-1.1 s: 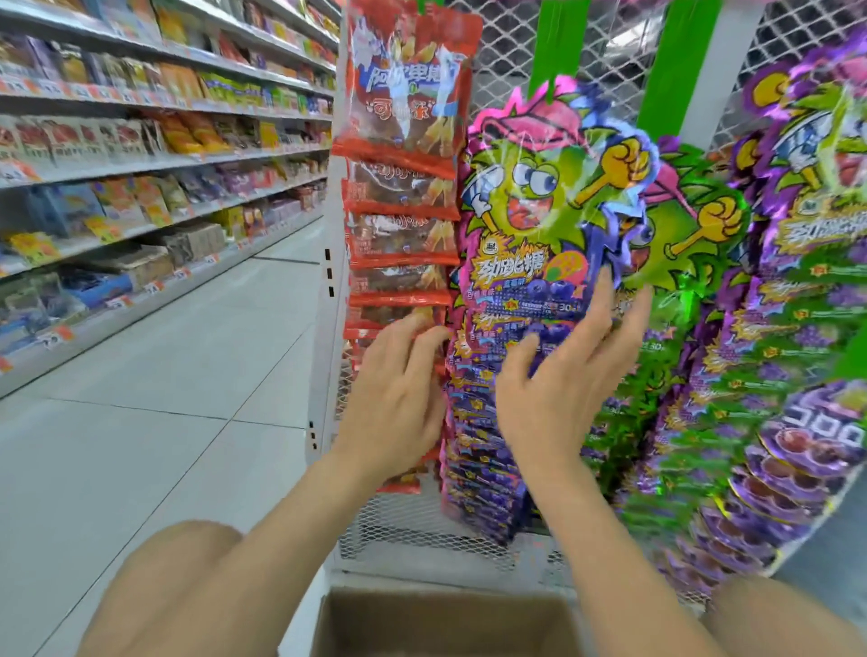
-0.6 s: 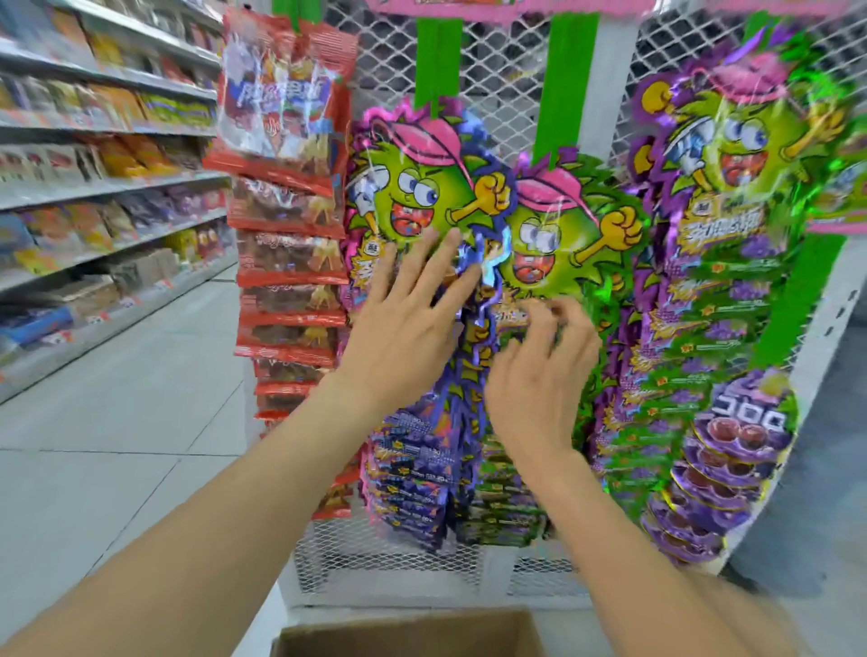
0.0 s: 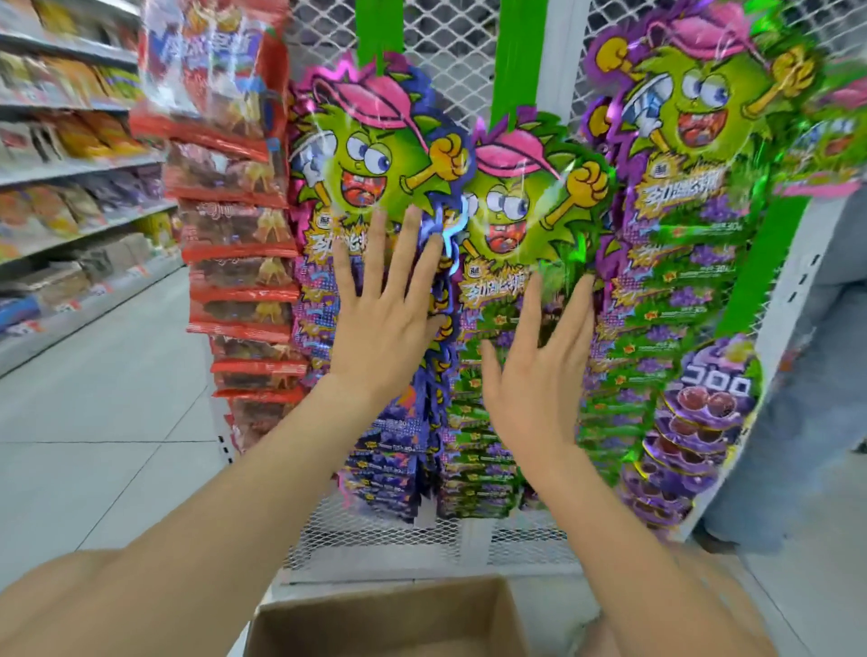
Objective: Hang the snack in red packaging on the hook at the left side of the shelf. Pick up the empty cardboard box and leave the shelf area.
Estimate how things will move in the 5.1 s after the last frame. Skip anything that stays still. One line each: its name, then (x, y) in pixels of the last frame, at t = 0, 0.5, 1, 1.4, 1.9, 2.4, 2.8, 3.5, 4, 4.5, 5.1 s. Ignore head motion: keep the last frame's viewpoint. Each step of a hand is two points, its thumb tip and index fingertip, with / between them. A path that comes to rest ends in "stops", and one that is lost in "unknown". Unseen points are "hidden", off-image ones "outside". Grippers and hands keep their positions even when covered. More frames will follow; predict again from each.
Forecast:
empty brown cardboard box: (386, 626) (386, 626) outside (303, 644) outside outside outside (90, 113) (201, 106) (242, 116) (294, 118)
left hand: (443, 315)/(428, 232) (339, 582)/(334, 564) outside outside outside outside outside (6, 122)/outside (152, 111)/(149, 111) (203, 118)/(199, 119) (267, 118)/(266, 117)
right hand: (489, 339)/(544, 283) (433, 554)/(433, 548) outside outside/(467, 613) outside outside (76, 204)/(107, 222) (177, 126)/(180, 131) (253, 119)/(251, 118) (283, 123)/(284, 126) (321, 126)/(324, 129)

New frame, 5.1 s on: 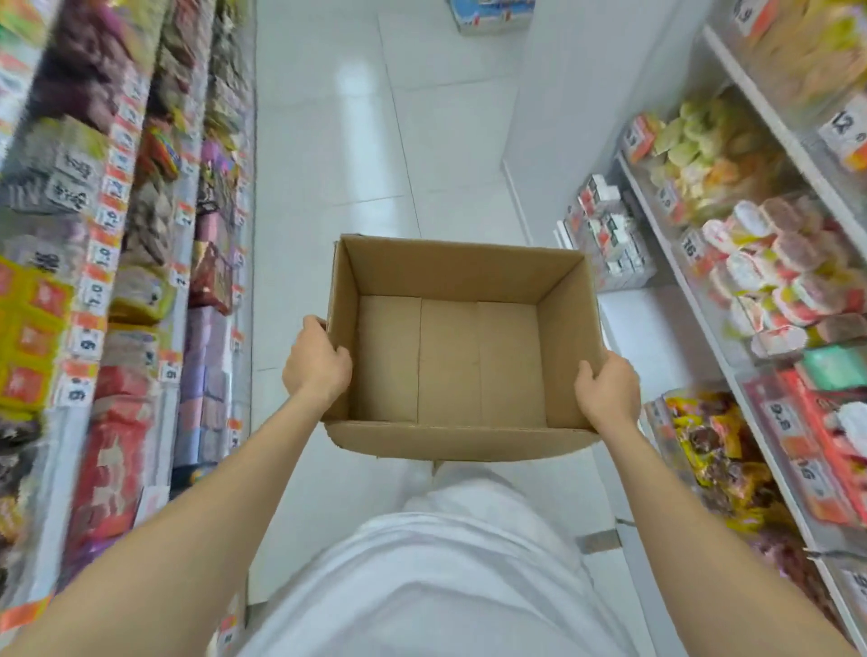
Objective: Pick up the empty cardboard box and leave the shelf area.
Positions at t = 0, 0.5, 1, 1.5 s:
empty brown cardboard box: (463, 348) (417, 122) (472, 65) (481, 153)
left hand: (335, 348)/(325, 336) (328, 117)/(318, 108) (424, 21)/(424, 11) (460, 110)/(466, 107)
right hand: (586, 366)/(593, 369) (508, 132)/(516, 141) (510, 124)/(508, 130) (487, 201)/(490, 209)

